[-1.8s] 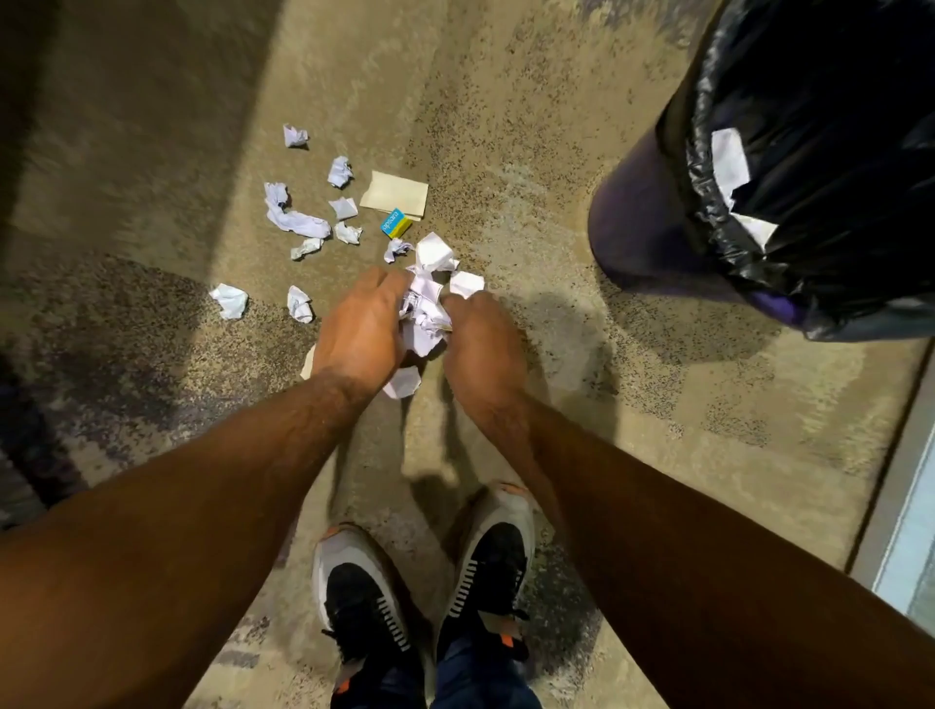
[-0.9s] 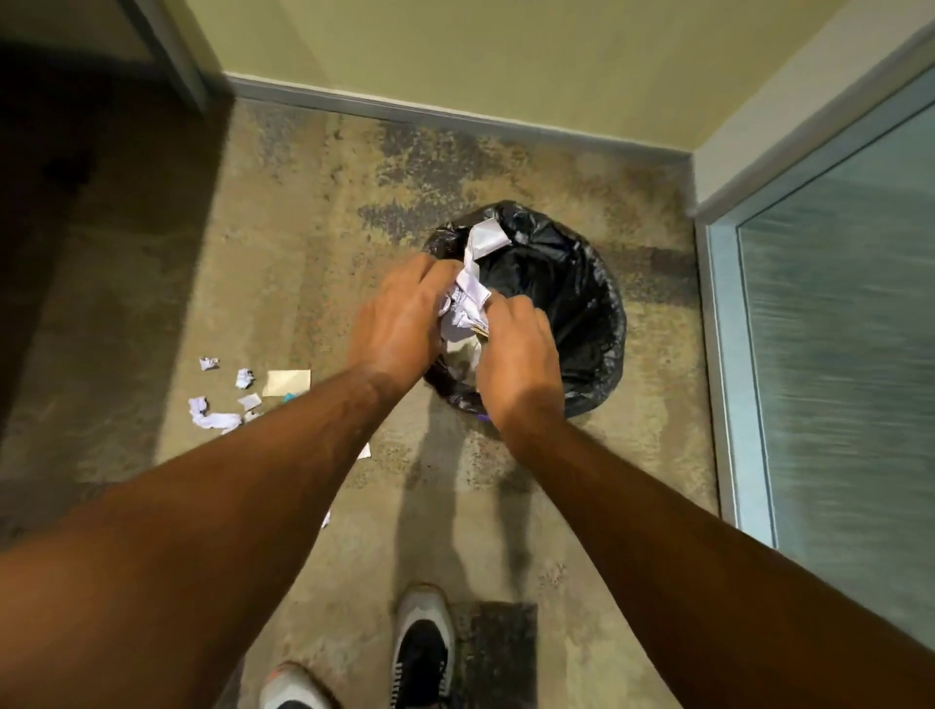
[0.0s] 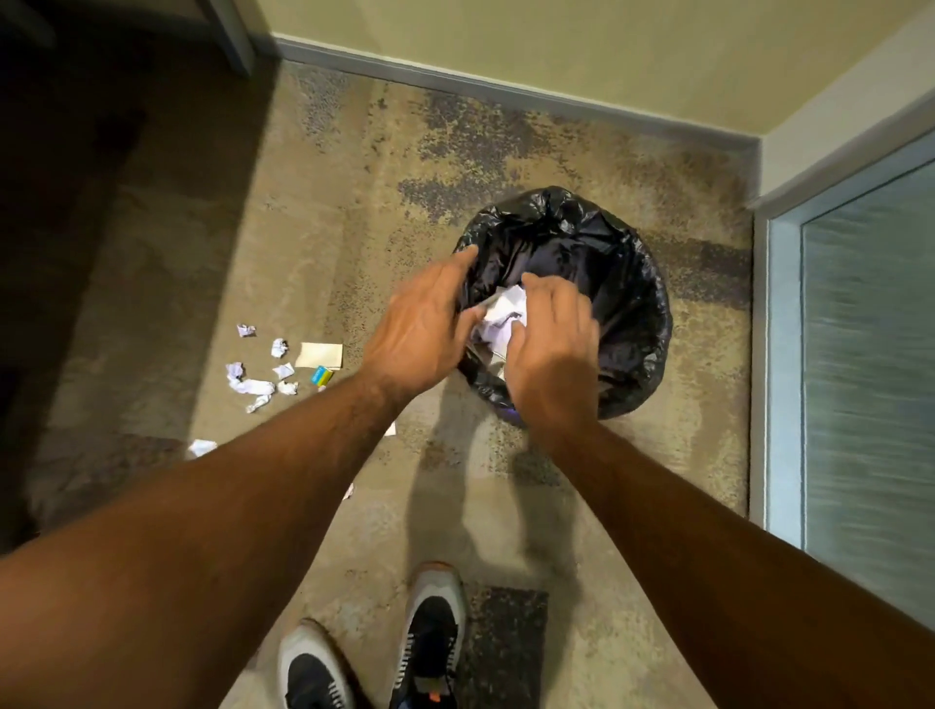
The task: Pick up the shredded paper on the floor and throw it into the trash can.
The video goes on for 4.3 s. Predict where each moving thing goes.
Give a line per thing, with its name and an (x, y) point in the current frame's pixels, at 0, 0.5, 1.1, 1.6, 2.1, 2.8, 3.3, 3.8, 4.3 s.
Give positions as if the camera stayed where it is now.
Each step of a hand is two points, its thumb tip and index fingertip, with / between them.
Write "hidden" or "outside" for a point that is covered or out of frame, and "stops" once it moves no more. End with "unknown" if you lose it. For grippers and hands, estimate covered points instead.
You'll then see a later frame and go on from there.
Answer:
bunch of white and beige paper scraps: (301, 487) (301, 487) (301, 487) (284, 484) (295, 489) (346, 439) (488, 300) (502, 322) hidden
left hand: (479, 308)/(468, 245) (291, 458)/(265, 412) (300, 516)/(276, 464) (301, 486)/(296, 481) (301, 500)/(298, 475) (349, 452)/(356, 437) (482, 302)/(490, 275) (490, 334)/(489, 277) (309, 387)/(294, 353)
right hand: (528, 318)/(533, 279) (353, 468)/(336, 430) (338, 491)/(314, 440) (329, 493)/(314, 476) (329, 491)/(316, 461) (365, 444)/(364, 427) (498, 303)/(494, 287) (514, 340)/(525, 304) (342, 402)/(340, 362)

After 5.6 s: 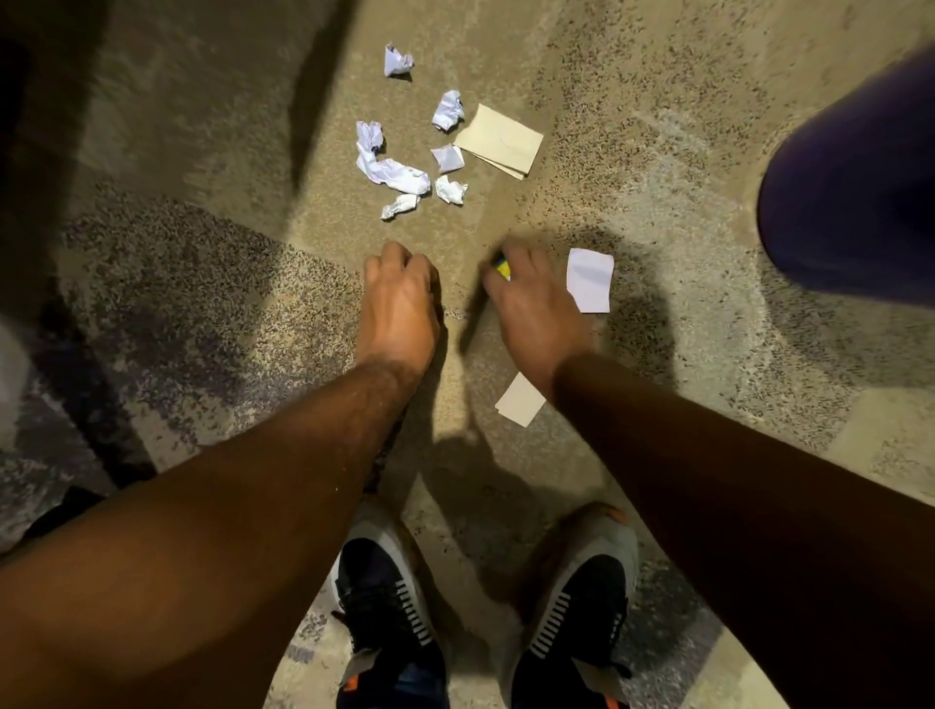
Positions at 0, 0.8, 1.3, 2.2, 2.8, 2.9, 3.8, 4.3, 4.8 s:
paper scraps with blue-yellow wrapper: (503, 269) outside outside hidden hidden hidden hidden outside hidden
white paper slip: (590, 279) (590, 279) (590, 279) (590, 279) (574, 282) (571, 287) outside hidden hidden
small beige paper slip: (520, 399) (520, 399) (520, 399) (520, 399) (541, 390) (539, 390) outside hidden hidden
left hand: (411, 299)/(425, 283) outside outside (551, 375)/(551, 342) (515, 397)/(534, 339) (512, 392)/(530, 342) outside outside (542, 185)/(505, 122)
right hand: (529, 302)/(499, 273) outside outside (622, 308)/(621, 240) (571, 323)/(567, 277) (567, 326)/(566, 293) outside outside (651, 151)/(669, 74)

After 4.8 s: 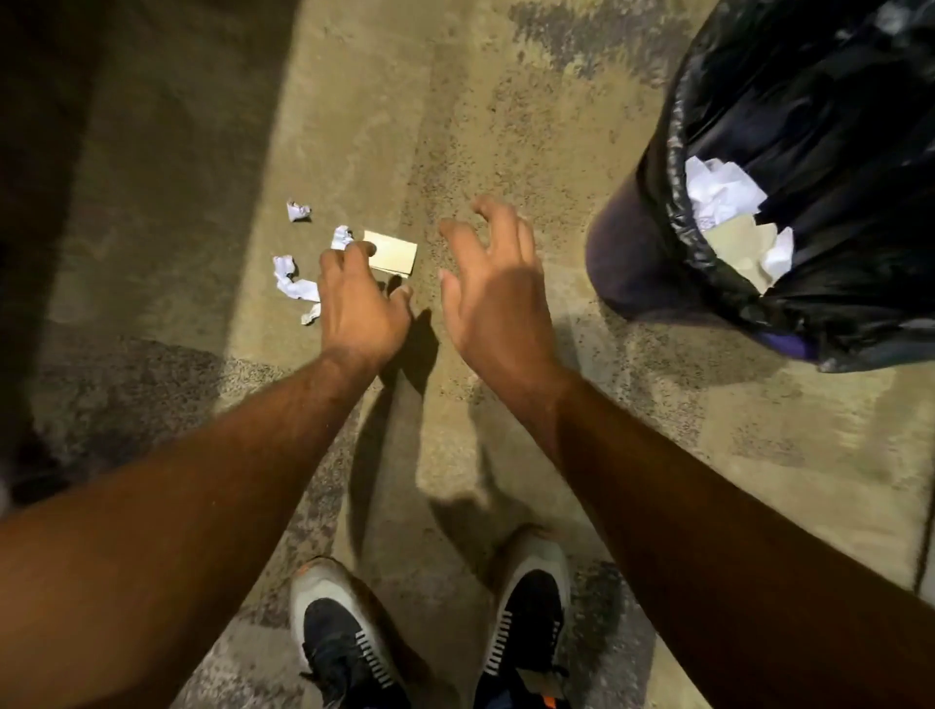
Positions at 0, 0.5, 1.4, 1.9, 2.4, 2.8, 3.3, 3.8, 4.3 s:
bunch of crumpled white paper scraps: (302, 273) (302, 273) (326, 293) (372, 347) (512, 255) (882, 64) (830, 144) hidden hidden
large beige paper slip: (390, 253) (390, 253) (335, 264) (373, 303) (373, 303) (373, 303) (373, 303) (373, 303) (391, 315)
left hand: (405, 290)/(372, 252) (331, 341)/(305, 227) (318, 298)/(324, 289) (360, 348)/(372, 344) (496, 267)/(518, 243) (830, 101)/(909, 19) (831, 167)/(897, 16) (428, 228)/(414, 181) (380, 329)/(375, 293)
right hand: (452, 270)/(451, 224) (366, 332)/(379, 240) (352, 304)/(337, 287) (391, 340)/(384, 337) (527, 277)/(517, 248) (919, 82)/(891, 54) (849, 196)/(852, 139) (578, 253)/(572, 196) (476, 409)/(469, 349)

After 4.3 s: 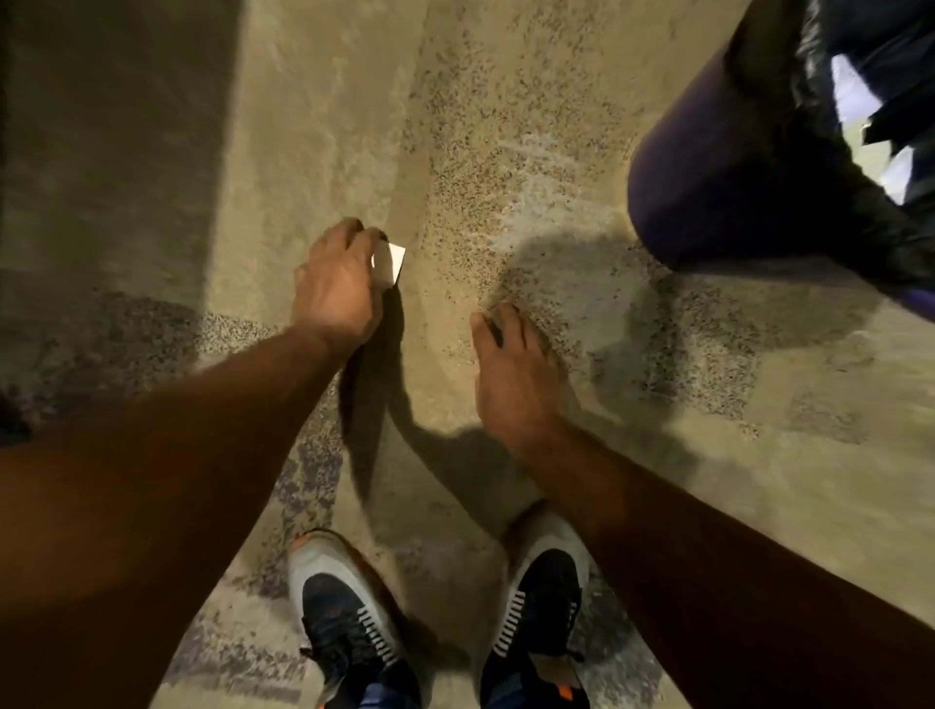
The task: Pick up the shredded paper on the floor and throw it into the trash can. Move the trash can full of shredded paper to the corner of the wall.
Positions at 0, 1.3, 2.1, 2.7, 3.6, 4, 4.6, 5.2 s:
purple trash can with black liner: (796, 153) (796, 153) (796, 153) (794, 149) outside outside outside outside
large beige paper slip: (389, 263) outside outside outside hidden hidden hidden hidden
left hand: (376, 280)/(370, 236) outside outside outside unknown
right hand: (489, 375)/(481, 305) (695, 391)/(708, 345) outside outside outside outside outside outside

